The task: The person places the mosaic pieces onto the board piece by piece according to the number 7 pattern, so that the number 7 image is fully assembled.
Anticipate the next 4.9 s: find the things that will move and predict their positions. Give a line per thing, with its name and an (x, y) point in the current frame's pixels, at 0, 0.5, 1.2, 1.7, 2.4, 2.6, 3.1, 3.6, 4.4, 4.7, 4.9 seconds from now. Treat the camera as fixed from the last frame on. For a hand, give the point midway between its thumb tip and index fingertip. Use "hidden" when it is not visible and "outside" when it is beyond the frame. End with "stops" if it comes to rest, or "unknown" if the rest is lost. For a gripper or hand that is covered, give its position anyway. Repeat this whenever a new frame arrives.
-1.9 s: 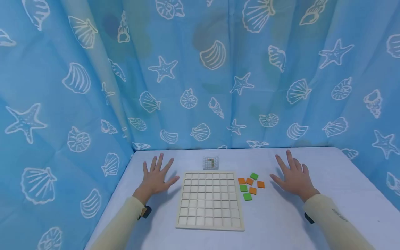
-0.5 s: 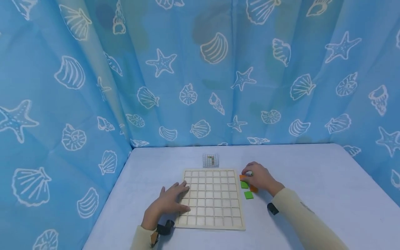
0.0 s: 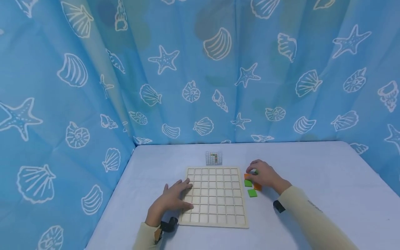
orange square tile: (248, 176) (248, 174) (250, 166) (243, 161) (222, 167) (213, 170) (204, 178) stops
right hand: (247, 174) (248, 173) (250, 165) (243, 160) (225, 166) (217, 168) (209, 175) (209, 175) (228, 165) (238, 172) (243, 177)

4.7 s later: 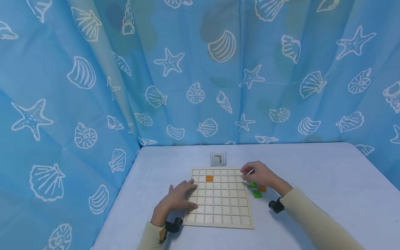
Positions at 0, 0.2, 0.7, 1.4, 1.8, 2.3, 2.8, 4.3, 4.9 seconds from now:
green square tile: (253, 185) (253, 185) (252, 184) (252, 181) (248, 168) (235, 167) (219, 172) (217, 179) (217, 179)
right hand: (243, 173) (247, 178) (252, 181) (252, 179) (248, 167) (236, 165) (222, 170) (230, 168) (251, 179)

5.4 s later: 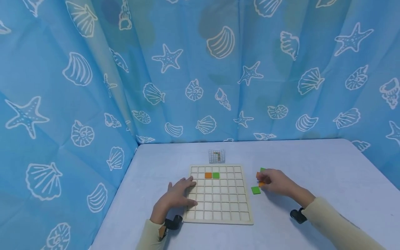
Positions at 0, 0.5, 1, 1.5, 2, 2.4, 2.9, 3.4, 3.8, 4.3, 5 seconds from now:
orange square tile: (261, 185) (263, 184) (259, 176) (249, 171) (233, 170) (225, 170) (223, 175) stops
right hand: (260, 183) (262, 184) (258, 176) (248, 171) (233, 168) (226, 168) (225, 173) (225, 172) (237, 165) (248, 180) (255, 187)

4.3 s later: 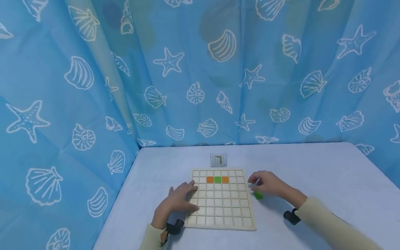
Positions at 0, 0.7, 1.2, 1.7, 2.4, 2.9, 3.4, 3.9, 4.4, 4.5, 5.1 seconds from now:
green square tile: (258, 195) (259, 193) (254, 182) (234, 181) (225, 186) stops
right hand: (250, 184) (257, 192) (253, 180) (235, 177) (228, 184) (227, 184) (236, 177) (262, 175) (270, 179) stops

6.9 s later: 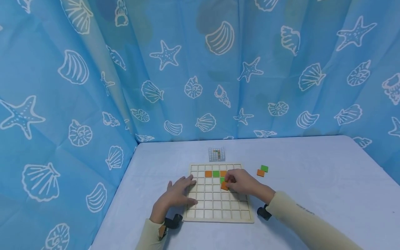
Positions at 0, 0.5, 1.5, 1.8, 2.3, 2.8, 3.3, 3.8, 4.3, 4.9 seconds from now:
green square tile: (264, 169) (264, 169) (264, 169) (264, 169) (264, 168) (264, 168) (266, 166) (263, 163) (237, 174) (225, 196)
right hand: (227, 182) (227, 184) (232, 174) (245, 166) (260, 166) (263, 166) (265, 165) (263, 160) (239, 171) (227, 191)

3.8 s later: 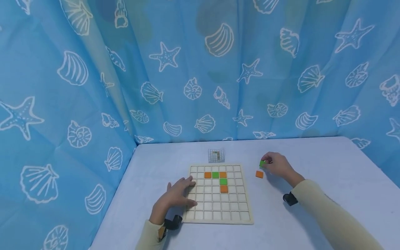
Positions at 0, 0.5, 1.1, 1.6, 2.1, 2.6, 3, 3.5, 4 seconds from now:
green square tile: (262, 164) (236, 176) (225, 197) stops
right hand: (262, 161) (238, 173) (227, 193) (228, 193) (238, 173) (254, 168) (257, 171) (257, 171) unknown

